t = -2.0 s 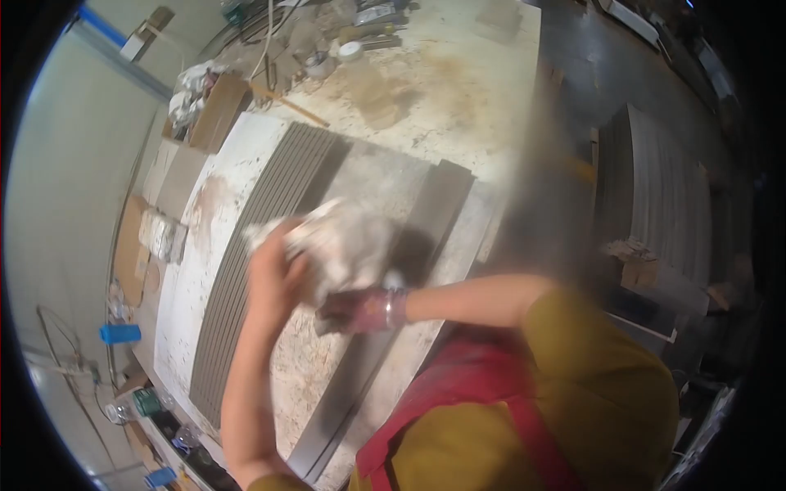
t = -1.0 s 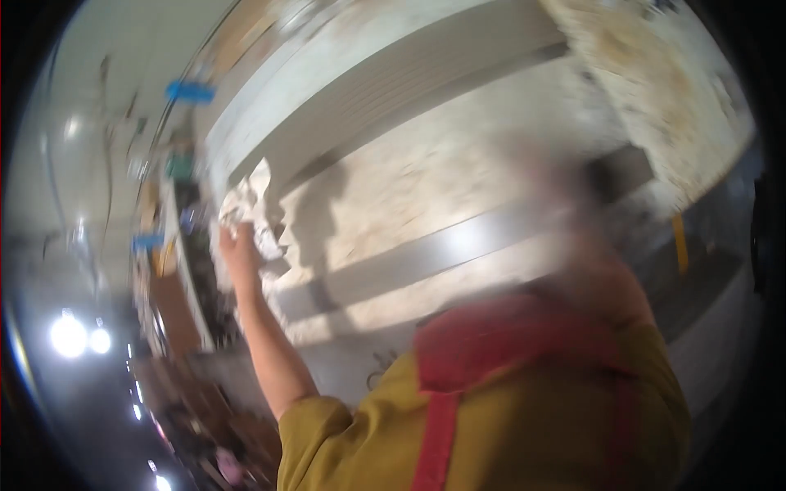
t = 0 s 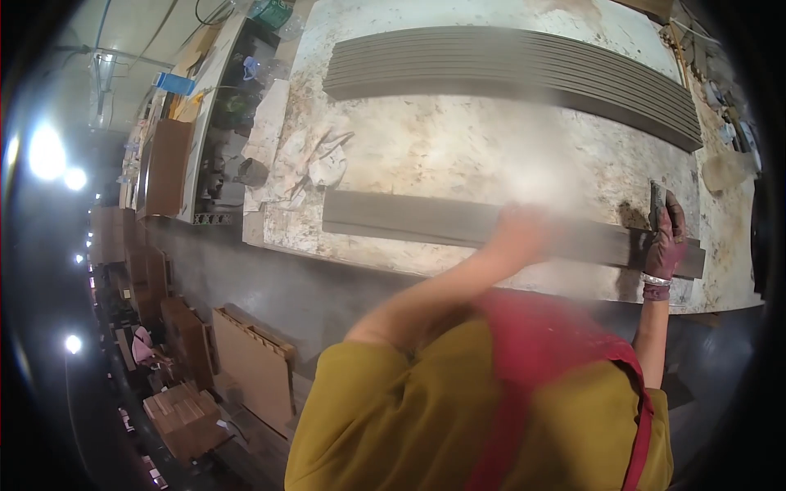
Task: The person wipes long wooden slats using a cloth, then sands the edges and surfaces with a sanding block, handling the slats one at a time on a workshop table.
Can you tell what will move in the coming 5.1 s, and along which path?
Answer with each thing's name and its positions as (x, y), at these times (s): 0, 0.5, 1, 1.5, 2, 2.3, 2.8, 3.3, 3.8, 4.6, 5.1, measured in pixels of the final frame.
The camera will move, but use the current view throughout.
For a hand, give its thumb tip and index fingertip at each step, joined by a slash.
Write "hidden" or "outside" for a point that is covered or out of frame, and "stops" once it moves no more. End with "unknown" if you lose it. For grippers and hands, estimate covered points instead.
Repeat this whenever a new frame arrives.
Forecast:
white wiping cloth: (309, 163) (309, 163) (309, 163) (309, 163) (309, 163) (309, 163) (309, 163) (309, 163) (391, 143) hidden hidden
gray sanding block: (657, 205) (688, 210) (643, 212) (646, 208) (636, 205) (461, 187) (348, 196) (535, 207) (623, 205) (661, 212) (679, 215)
left hand: (542, 258)/(560, 218) (554, 241)/(547, 230) (536, 263)/(557, 217) (546, 263)/(561, 214) (331, 196)/(321, 183) (333, 200)/(336, 193) (329, 202)/(332, 190) (331, 200)/(328, 188) (365, 159)/(361, 132) (415, 113)/(394, 74) (514, 151)/(514, 112)
right hand: (666, 211)/(668, 194) (695, 218)/(699, 200) (647, 211)/(652, 195) (652, 213)/(655, 197) (639, 202)/(643, 187) (470, 197)/(471, 178) (358, 200)/(353, 188) (544, 210)/(545, 190) (614, 205)/(631, 192) (686, 223)/(692, 217) (683, 225)/(682, 214)

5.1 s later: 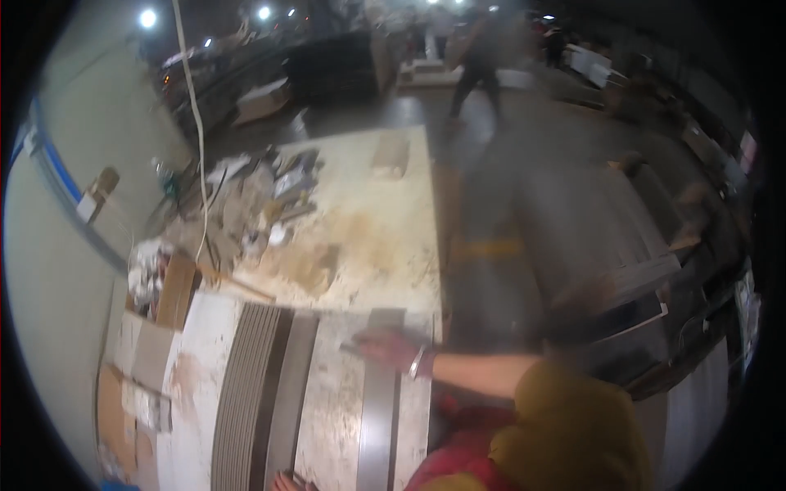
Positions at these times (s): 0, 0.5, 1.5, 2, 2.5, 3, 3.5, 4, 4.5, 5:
white wiping cloth: hidden outside outside outside outside outside outside (264, 424) (354, 320) (351, 306)
gray sanding block: (354, 349) (330, 308) (307, 344) outside outside outside (298, 442) (367, 349) (423, 309) (419, 303)
long gray wooden slat: (285, 436) (325, 428) (342, 422) (332, 411) (333, 407) (341, 414) stops
left hand: (312, 483)/(281, 475) (320, 482)/(294, 470) (338, 442)/(306, 432) outside outside outside outside (256, 422)/(245, 406) (367, 296)/(361, 288) (351, 296)/(344, 287)
right hand: (361, 349)/(354, 340) (335, 306)/(338, 295) (311, 351)/(304, 339) outside outside outside (294, 435)/(289, 433) (376, 344)/(362, 338) (431, 306)/(419, 302) (427, 307)/(418, 304)

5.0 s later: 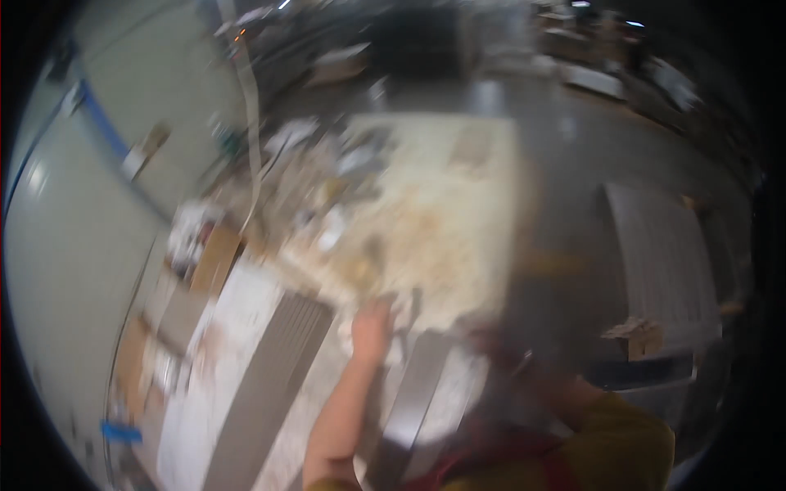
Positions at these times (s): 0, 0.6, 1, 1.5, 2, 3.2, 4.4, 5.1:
white wiping cloth: (393, 325) (230, 428) (227, 442) (227, 442) (227, 442) (227, 442) (227, 442) (387, 433)
gray sanding block: (467, 334) (466, 331) (466, 328) (471, 326) (390, 363) stops
long gray wooden slat: (400, 432) (400, 432) (400, 432) (400, 432) (399, 446) (403, 446) (412, 440) (403, 448)
long gray wooden slat: (356, 408) (356, 408) (339, 414) (335, 412) (328, 433) stops
left hand: (396, 312)/(390, 302) (240, 425)/(221, 415) (326, 461)/(310, 444) (326, 467)/(310, 446) outside outside/(364, 465) (359, 461)/(336, 442) (402, 461)/(402, 439)
right hand: (474, 340)/(465, 334) (470, 342)/(452, 329) (472, 324)/(463, 312) (484, 318)/(471, 310) (398, 362)/(389, 352) (395, 353)/(387, 342) (397, 352)/(388, 340) (393, 357)/(386, 343)

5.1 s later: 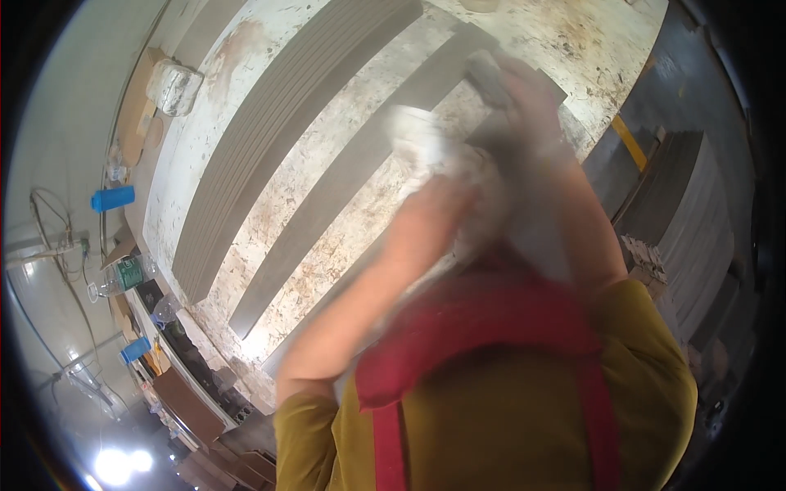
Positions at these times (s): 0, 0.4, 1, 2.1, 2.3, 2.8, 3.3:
white wiping cloth: (445, 172) (341, 291) (409, 217) (272, 375) (318, 336) (294, 340) (223, 341)
gray sanding block: (486, 79) (487, 83) (489, 80) (518, 55) (515, 54) (523, 61) (497, 73)
long gray wooden slat: (418, 215) (427, 216) (432, 202) (407, 234) (401, 234) (415, 230) (407, 217)
left hand: (445, 221)/(461, 188) (348, 332)/(355, 307) (416, 274)/(433, 246) (271, 388)/(255, 381) (337, 343)/(319, 325) (299, 350)/(279, 341) (215, 356)/(205, 351)
right hand: (496, 76)/(489, 59) (500, 78)/(487, 65) (492, 81)/(486, 65) (540, 46)/(524, 37) (533, 42)/(519, 36) (535, 50)/(517, 42) (510, 62)/(498, 53)

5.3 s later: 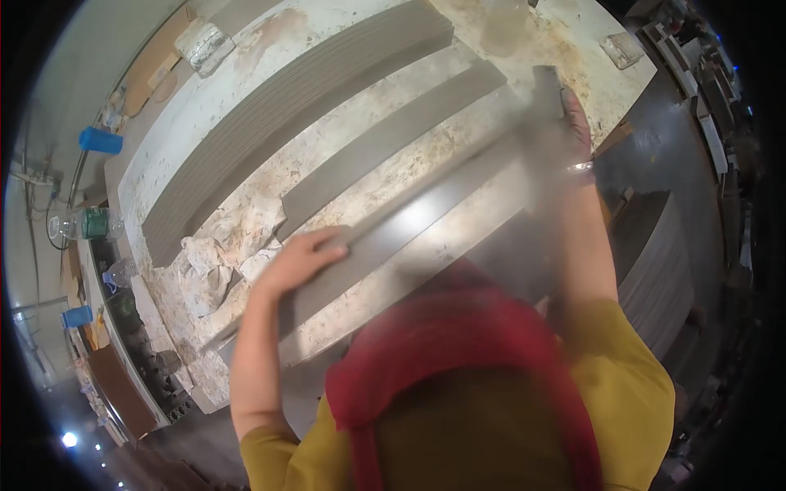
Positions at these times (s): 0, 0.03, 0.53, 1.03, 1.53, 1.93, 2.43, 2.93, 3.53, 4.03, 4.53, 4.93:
gray sanding block: (548, 91) (553, 92) (536, 112) (547, 123) (562, 126) (542, 98) (517, 103) (517, 118) (541, 108) (557, 101) (565, 113) (585, 116)
long gray wooden slat: (399, 200) (396, 198) (368, 205) (355, 200) (357, 203) (358, 185) (388, 222) (402, 232) stops
long gray wooden slat: (362, 153) (362, 153) (362, 153) (362, 153) (362, 153) (362, 153) (362, 153) (362, 153) (359, 163) (321, 184) (326, 166) (418, 208)
left hand: (350, 253)/(345, 234) (342, 243)/(342, 235) (321, 202)/(334, 223) (311, 202)/(322, 223) (320, 207)/(331, 220) (328, 191)/(324, 178) (385, 263)/(371, 225) (289, 237)/(258, 203) (357, 197)/(330, 155) (355, 154)/(346, 155) (349, 172)/(326, 143) (396, 249)/(378, 203)
right hand: (558, 97)/(546, 86) (563, 98)/(550, 86) (554, 114)/(536, 99) (562, 129)/(548, 116) (584, 136)/(571, 123) (565, 105)/(548, 91) (526, 111)/(518, 91) (535, 120)/(524, 108) (547, 120)/(544, 106) (569, 106)/(552, 96) (582, 119)/(570, 106) (585, 113)/(582, 105)

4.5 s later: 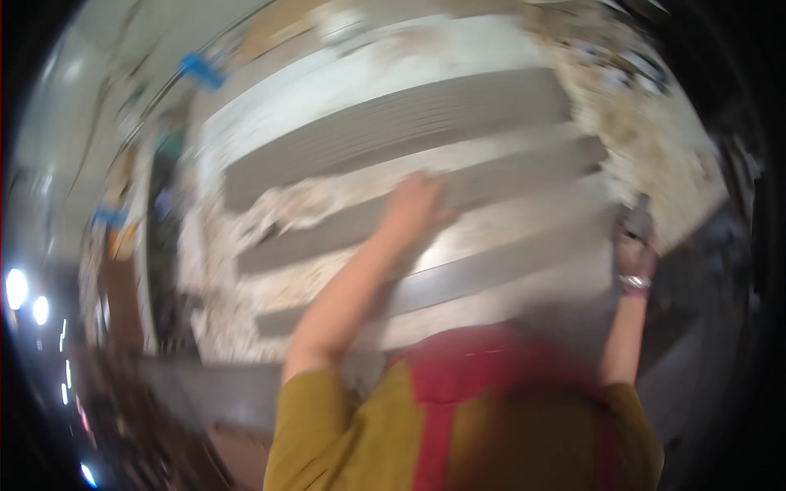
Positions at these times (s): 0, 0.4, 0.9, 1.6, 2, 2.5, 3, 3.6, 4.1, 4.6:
white wiping cloth: (285, 211) (285, 211) (285, 211) (285, 211) (285, 211) (285, 211) (289, 232) (261, 222) (236, 313) (213, 277)
gray sanding block: (637, 217) (653, 226) (630, 224) (577, 191) (253, 303) (243, 312) (465, 202) (492, 225) (485, 230) (511, 241)
long gray wooden slat: (430, 196) (502, 263) (514, 258) (406, 286) (369, 292) (386, 284) (397, 291) (410, 285) (411, 291) (425, 290)
left hand: (452, 211)/(441, 178) (468, 292)/(468, 248) (471, 294)/(469, 250) (418, 310)/(409, 267) (420, 309)/(407, 263) (425, 291)/(414, 258) (289, 211)/(277, 194) (235, 232)/(224, 226) (220, 318)/(226, 311) (195, 299)/(192, 293)
right hand: (650, 227)/(644, 212) (655, 224)/(654, 215) (634, 225)/(636, 218) (589, 185)/(583, 172) (253, 308)/(249, 299) (248, 313)/(246, 314) (466, 204)/(471, 184) (492, 224)/(497, 207) (486, 226)/(489, 211) (491, 236)/(495, 218)

